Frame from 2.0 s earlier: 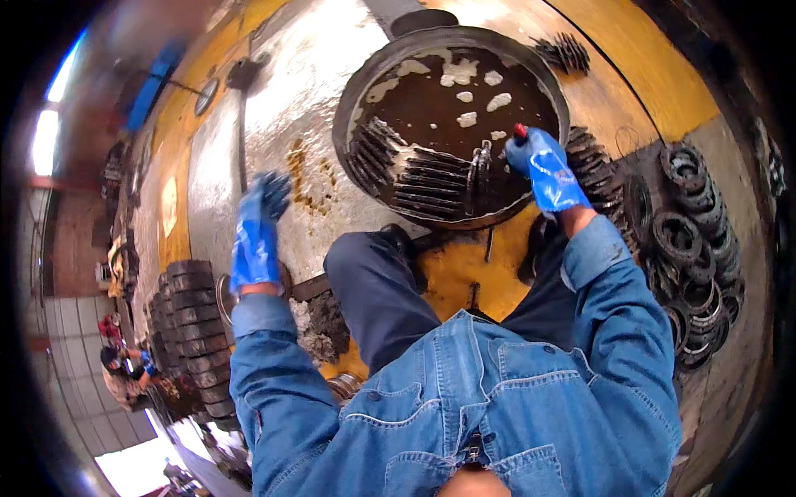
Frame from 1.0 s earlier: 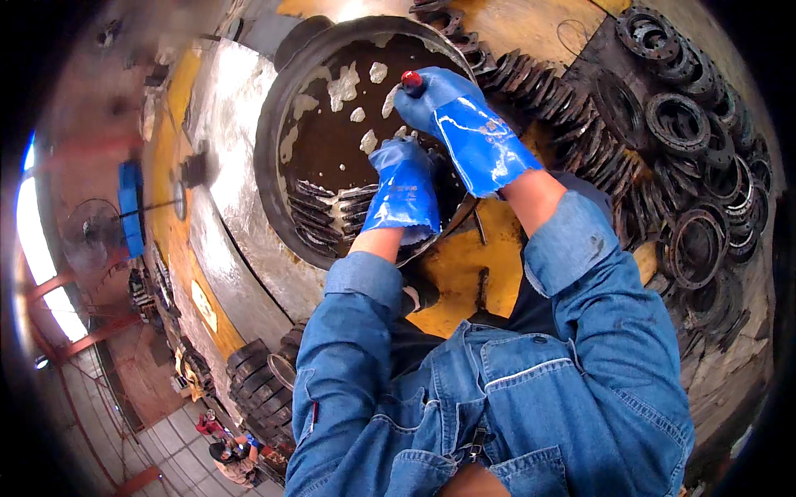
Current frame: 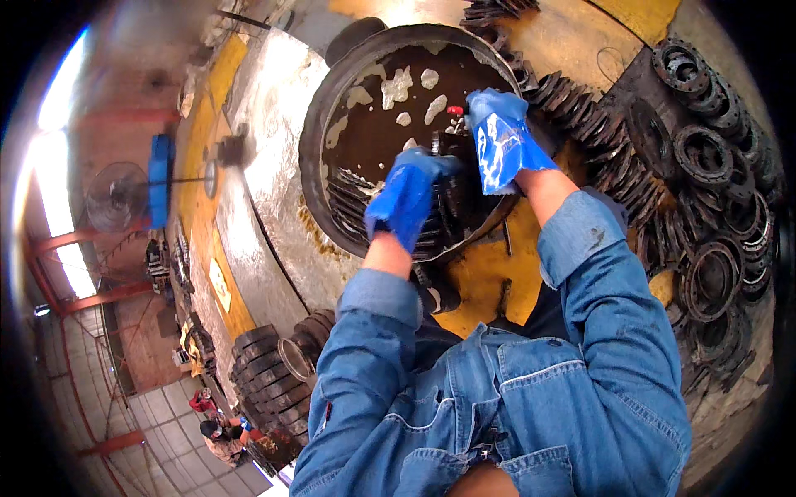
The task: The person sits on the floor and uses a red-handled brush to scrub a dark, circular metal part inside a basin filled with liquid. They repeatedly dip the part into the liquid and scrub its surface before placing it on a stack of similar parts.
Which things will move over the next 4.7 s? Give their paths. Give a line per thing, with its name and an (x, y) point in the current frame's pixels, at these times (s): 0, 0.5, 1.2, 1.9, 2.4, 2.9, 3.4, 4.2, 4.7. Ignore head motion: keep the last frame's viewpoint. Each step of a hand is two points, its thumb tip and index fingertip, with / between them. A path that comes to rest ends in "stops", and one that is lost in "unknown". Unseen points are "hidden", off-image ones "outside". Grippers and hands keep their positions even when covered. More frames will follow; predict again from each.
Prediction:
paintbrush with red-tipped black handle: (458, 121) (446, 115) (369, 144) (391, 134) (404, 215) (457, 137) (389, 191) (441, 128) (390, 138)
dark metal plate with circular recess: (444, 180) (382, 190) (376, 205) (381, 193) (381, 195) (385, 196) (375, 208) (383, 187) (381, 191)
left hand: (448, 166)/(443, 161) (360, 185)/(362, 181) (363, 187)/(362, 178) (341, 182)/(348, 180) (337, 172)/(361, 184) (334, 176)/(356, 184) (324, 170)/(358, 171) (336, 166)/(358, 168) (328, 170)/(345, 176)
right hand: (470, 117)/(473, 110) (430, 114)/(436, 118) (357, 150)/(364, 155) (380, 138)/(385, 144) (403, 220)/(394, 217) (451, 140)/(461, 136) (374, 201)/(365, 196) (425, 133)/(434, 134) (386, 131)/(378, 136)

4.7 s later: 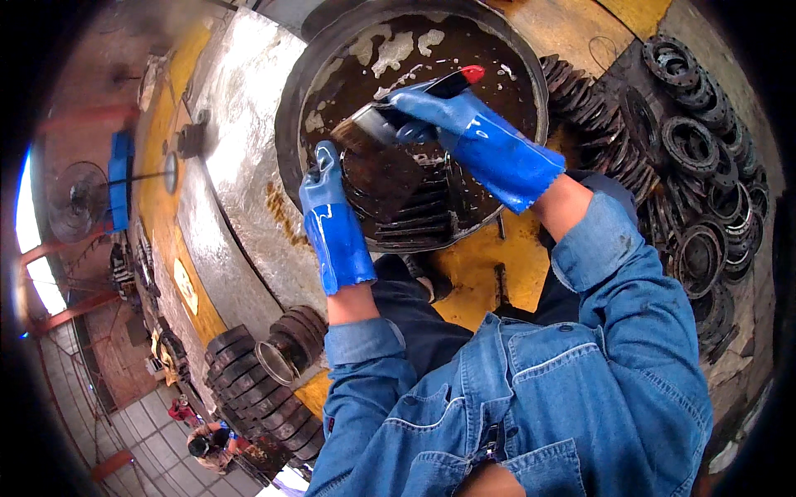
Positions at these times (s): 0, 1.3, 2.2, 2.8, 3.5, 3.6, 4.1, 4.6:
paintbrush with red-tipped black handle: (404, 107) (421, 120) (439, 90) (433, 119) (454, 91) (418, 99) (395, 102) (436, 97)
dark metal plate with circular recess: (379, 171) (351, 169) (376, 184) (379, 186) (370, 183) (364, 184) (367, 182) (370, 179)
left hand: (318, 146)/(334, 155) (294, 158)/(317, 154) (367, 180)/(359, 173) (362, 185)/(368, 163) (365, 186)/(354, 171) (356, 185)/(345, 171) (361, 182)/(343, 171) (361, 177)/(344, 165)
right hand: (402, 98)/(387, 104) (410, 108)/(411, 120) (424, 95)/(423, 99) (421, 126)/(418, 140) (438, 98)/(445, 99) (404, 98)/(403, 104) (380, 103)/(386, 108) (419, 94)/(428, 108)

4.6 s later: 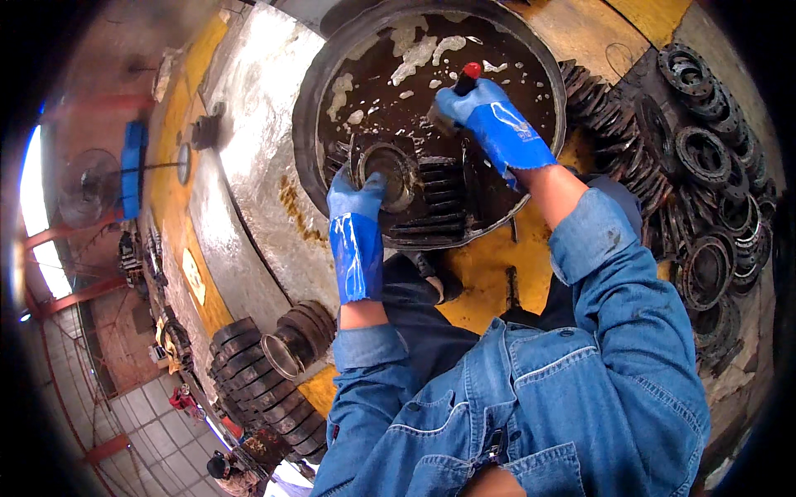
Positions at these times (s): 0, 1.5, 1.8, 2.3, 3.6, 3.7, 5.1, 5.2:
paintbrush with red-tipped black handle: (454, 98) (473, 106) (431, 109) (402, 174) (433, 119) (441, 122) (476, 95) (474, 101)
dark metal plate with circular recess: (386, 176) (383, 179) (383, 176) (375, 175) (383, 177) (381, 179) (375, 162) (376, 165)
left hand: (376, 175)/(359, 162) (321, 165)/(355, 180) (328, 162)/(354, 165) (324, 162)/(358, 170) (336, 156)/(351, 170) (337, 154)/(352, 168) (324, 145)/(333, 176) (328, 141)/(335, 174)
right hand: (438, 95)/(445, 109) (463, 109)/(474, 111) (417, 107)/(420, 111) (386, 189)/(378, 178) (414, 118)/(420, 128) (427, 115)/(439, 128) (451, 100)/(456, 102) (463, 107)/(468, 109)

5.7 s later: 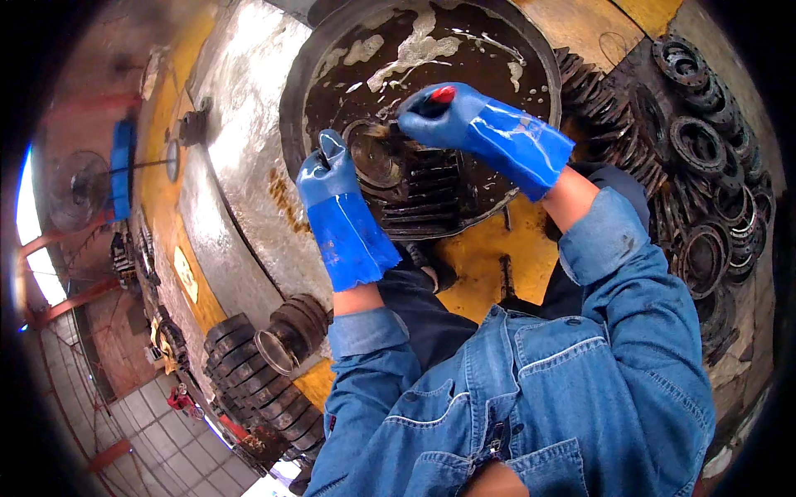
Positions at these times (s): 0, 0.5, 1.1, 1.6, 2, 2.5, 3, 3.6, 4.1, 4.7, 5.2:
paintbrush with red-tipped black handle: (420, 113) (451, 95) (415, 134) (418, 130) (418, 124) (406, 142) (462, 98) (403, 142) (411, 136) (462, 97) (408, 130)
right hand: (404, 123)/(403, 119) (438, 98)/(450, 103) (411, 131)/(400, 131) (407, 129)/(406, 134) (404, 122)/(411, 129) (396, 143)/(398, 138) (448, 102)/(454, 100) (390, 146)/(373, 132) (401, 140)/(396, 128) (453, 101)/(461, 101) (412, 110)/(402, 109)

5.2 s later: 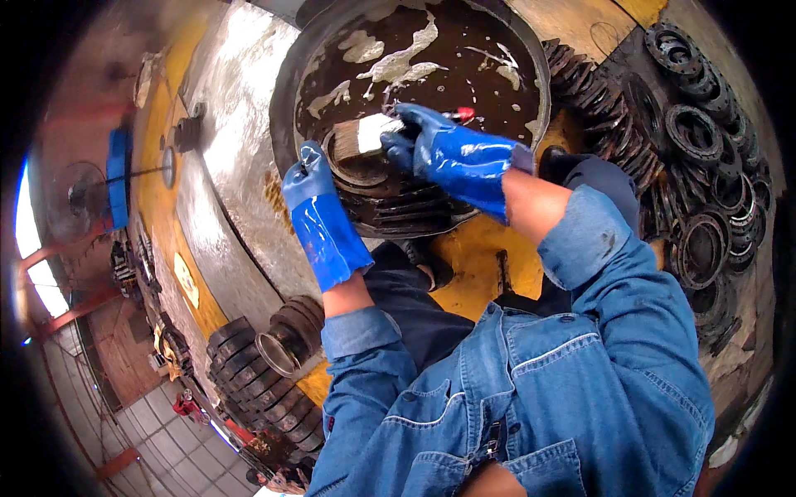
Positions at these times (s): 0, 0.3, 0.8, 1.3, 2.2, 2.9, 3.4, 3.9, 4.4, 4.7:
paintbrush with red-tipped black handle: (396, 128) (394, 135) (393, 120) (385, 150) (405, 120) (446, 92) (391, 139) (391, 110) (417, 93) (443, 91)
right hand: (398, 108)/(388, 107) (392, 122)/(379, 131) (381, 126)/(371, 132) (397, 151)/(391, 139) (395, 129)/(396, 128) (433, 99)/(443, 98) (382, 136)/(368, 134) (365, 132)/(360, 105) (400, 89)/(408, 97) (430, 97)/(441, 95)

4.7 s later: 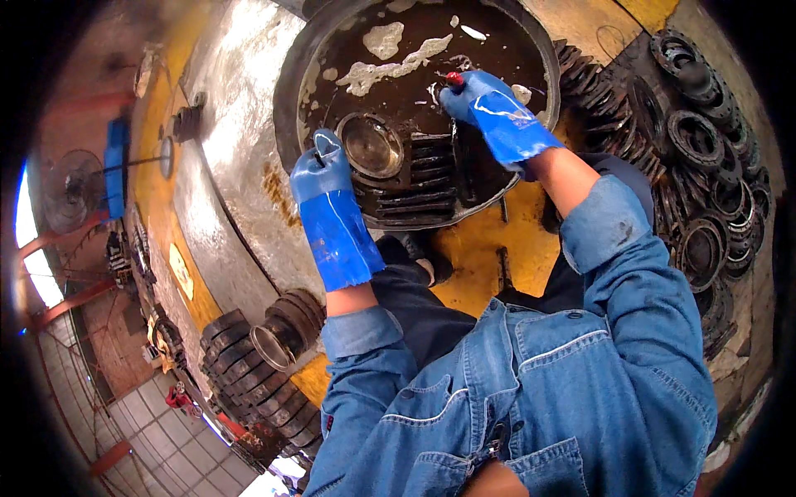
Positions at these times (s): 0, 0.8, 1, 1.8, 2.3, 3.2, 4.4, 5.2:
paintbrush with red-tipped black handle: (450, 84) (417, 118) (436, 97) (407, 133) (404, 140) (443, 94) (431, 94) (416, 132)
dark metal plate with circular recess: (371, 147) (372, 147) (369, 150) (367, 151) (369, 149) (369, 151) (382, 127) (379, 151)
left hand: (326, 128)/(326, 158) (331, 124)/(328, 153) (330, 126)/(329, 154) (326, 130)/(324, 153) (331, 130)/(326, 151) (328, 135)/(326, 158) (368, 144)/(355, 136) (352, 167)/(343, 151)
right hand: (437, 90)/(448, 89) (407, 128)/(408, 123) (430, 105)/(435, 103) (409, 121)/(396, 117) (399, 129)/(393, 122) (427, 90)/(430, 104) (424, 93)/(402, 78) (426, 132)/(407, 121)

